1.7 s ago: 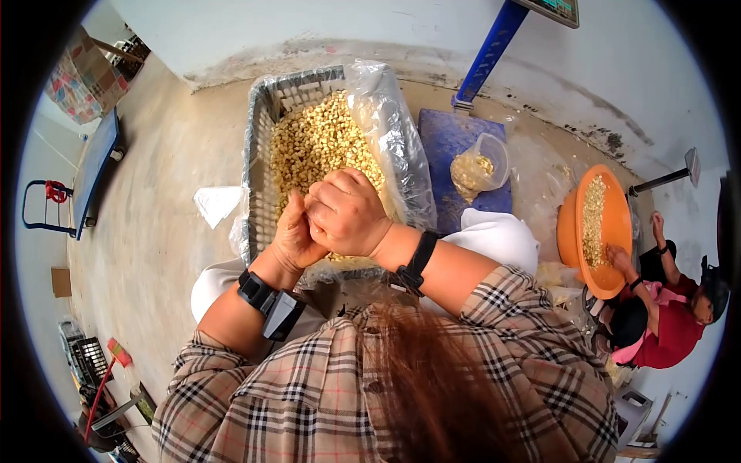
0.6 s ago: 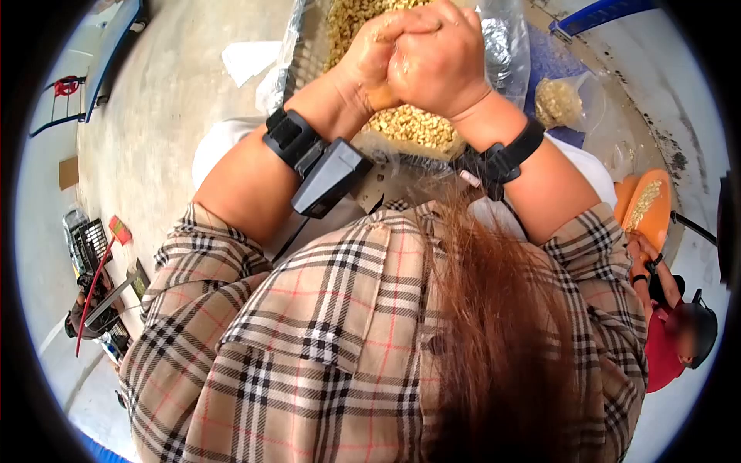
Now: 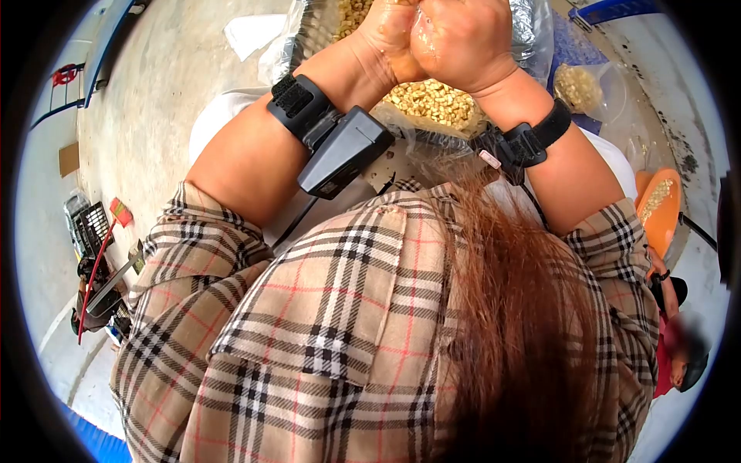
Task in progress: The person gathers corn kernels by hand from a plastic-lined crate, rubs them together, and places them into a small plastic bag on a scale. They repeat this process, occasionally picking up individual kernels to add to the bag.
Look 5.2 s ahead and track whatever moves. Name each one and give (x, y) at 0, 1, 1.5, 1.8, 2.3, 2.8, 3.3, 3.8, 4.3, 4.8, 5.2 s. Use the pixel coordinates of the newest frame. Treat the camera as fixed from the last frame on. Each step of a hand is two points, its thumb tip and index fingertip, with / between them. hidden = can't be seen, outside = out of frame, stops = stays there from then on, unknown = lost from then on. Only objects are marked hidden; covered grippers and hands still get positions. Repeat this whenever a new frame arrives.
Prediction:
clump of corn kernels: hidden hidden (444, 5) (462, 6) (485, 13) (437, 8) hidden hidden hidden hidden hidden
right hand: (417, 10)/(427, 9) (423, 16)/(430, 16) outside outside outside (428, 3)/outside (430, 23)/(437, 19) (431, 27)/(447, 34) (425, 15)/(436, 18) (424, 11)/(435, 17) (426, 15)/(439, 23)

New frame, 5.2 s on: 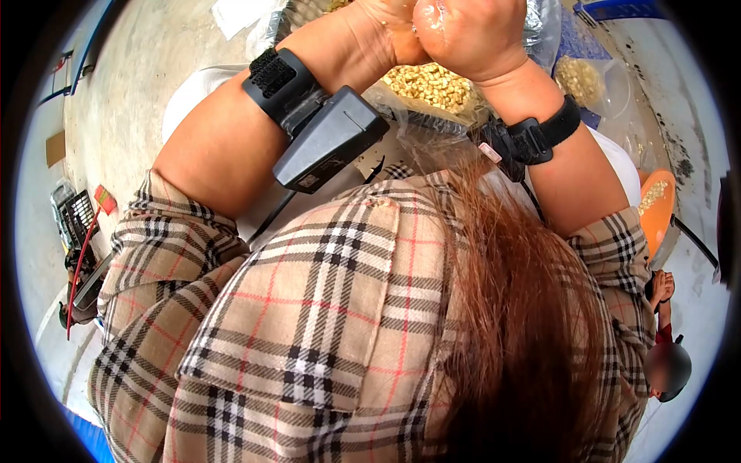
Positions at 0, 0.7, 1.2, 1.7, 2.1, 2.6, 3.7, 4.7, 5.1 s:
clump of corn kernels: hidden hidden outside outside outside outside (500, 5) (623, 102) (618, 95)
right hand: outside outside outside outside (439, 1)/outside (472, 3)/outside (534, 24)/outside (626, 100)/(624, 95) (616, 88)/(615, 88)

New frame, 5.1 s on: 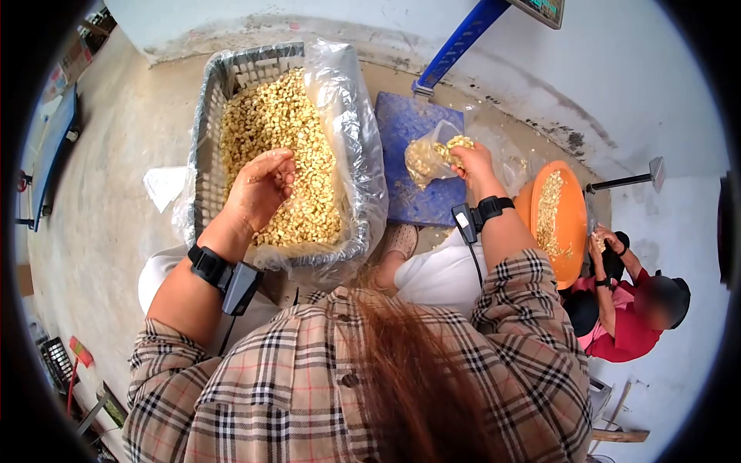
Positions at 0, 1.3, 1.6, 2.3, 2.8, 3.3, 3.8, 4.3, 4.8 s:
right hand: (453, 148)/(455, 146) (446, 151)/(443, 146) (471, 144)/(475, 146) (458, 146)/(457, 152) (463, 151)/(468, 155) (438, 147)/(440, 147) (463, 139)/(465, 143) (418, 212)/(417, 210) (419, 213)/(416, 211)

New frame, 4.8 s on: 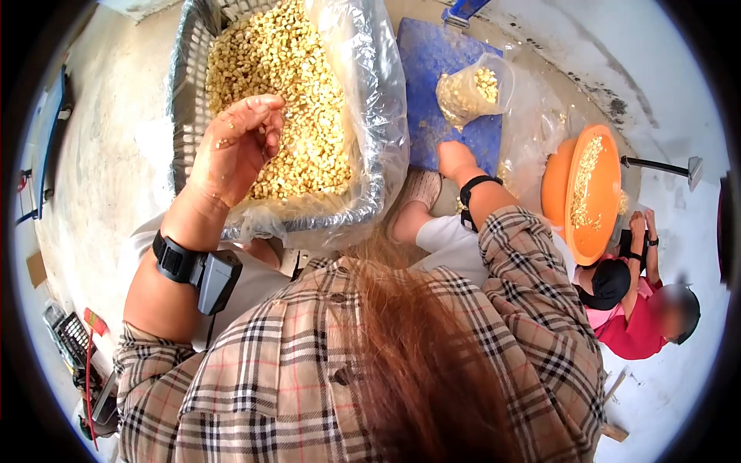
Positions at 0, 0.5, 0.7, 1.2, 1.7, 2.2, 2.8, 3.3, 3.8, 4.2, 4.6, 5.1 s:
left hand: (262, 107)/(279, 103) (258, 105)/(275, 101) (254, 104)/(275, 98) (252, 104)/(273, 100) (251, 105)/(269, 99) (215, 94)/(265, 88) (245, 88)/(295, 80) (255, 100)/(302, 78) (281, 127)/(289, 113) (280, 96)/(289, 86) (277, 120)/(289, 104) (293, 132)/(301, 125)
right hand: (448, 161)/(444, 158) (467, 147)/(468, 144) (478, 142)/(485, 142) (491, 129)/(496, 127) (533, 84)/(538, 88) (514, 68)/(515, 63) (292, 130)/(286, 119) (295, 137)/(292, 129) (325, 133)/(320, 130) (380, 86)/(378, 78) (541, 48)/(540, 42) (514, 40)/(512, 32)

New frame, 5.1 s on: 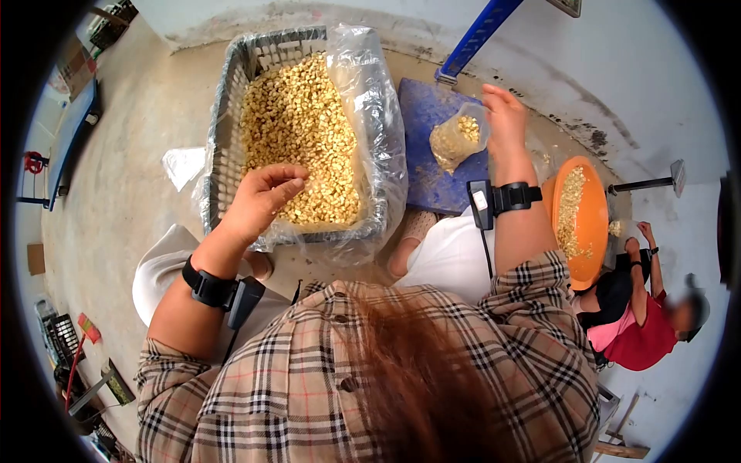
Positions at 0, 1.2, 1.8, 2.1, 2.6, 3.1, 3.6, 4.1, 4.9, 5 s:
left hand: (299, 185)/(306, 179) (280, 187)/(284, 155) (276, 185)/(281, 161) (262, 208)/(274, 192) (191, 189)/(204, 167) (167, 171)/(182, 154) (165, 175)/(179, 156) (150, 171)/(168, 150) (135, 163)/(146, 135) (137, 159)/(145, 131)
right hand: (484, 94)/(483, 87) (319, 152)/(300, 136) (262, 168)/(238, 166) (297, 147)/(279, 141) (313, 154)/(311, 144) (310, 170)/(310, 148) (299, 195)/(303, 171) (294, 211)/(303, 191) (293, 222)/(301, 205) (291, 221)/(298, 205)

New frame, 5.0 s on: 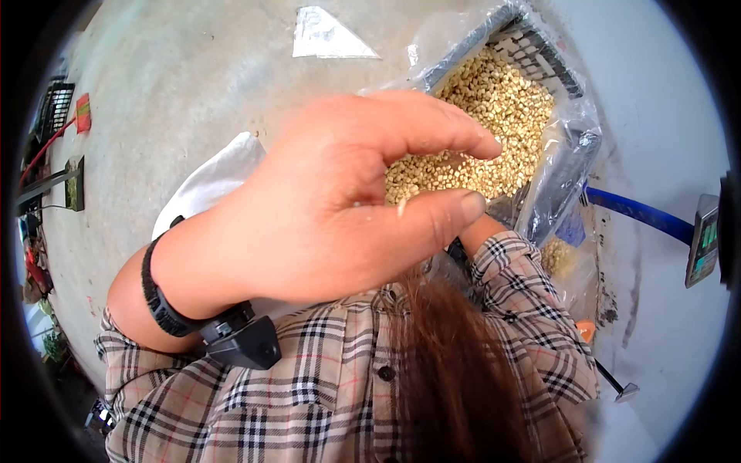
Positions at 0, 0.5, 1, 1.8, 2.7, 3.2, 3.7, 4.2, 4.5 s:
clump of corn kernels: hidden hidden (446, 188) (510, 127) (501, 148) (505, 145) (508, 142) hidden hidden
left hand: (458, 209)/(486, 149) (458, 200)/(460, 160) (482, 150)/(482, 122) (504, 79)/(528, 100) (511, 117)/(519, 132) (508, 122)/(526, 133) (513, 114)/(526, 125) (515, 89)/(543, 138) (537, 118)/(548, 155)
right hand: (408, 214)/(416, 191) (414, 211)/(419, 194) (448, 170)/(436, 158) (517, 135)/(530, 113) (498, 137)/(505, 129) (500, 140)/(506, 131) (500, 132)/(502, 121) (496, 139)/(498, 133) (505, 150)/(507, 140)

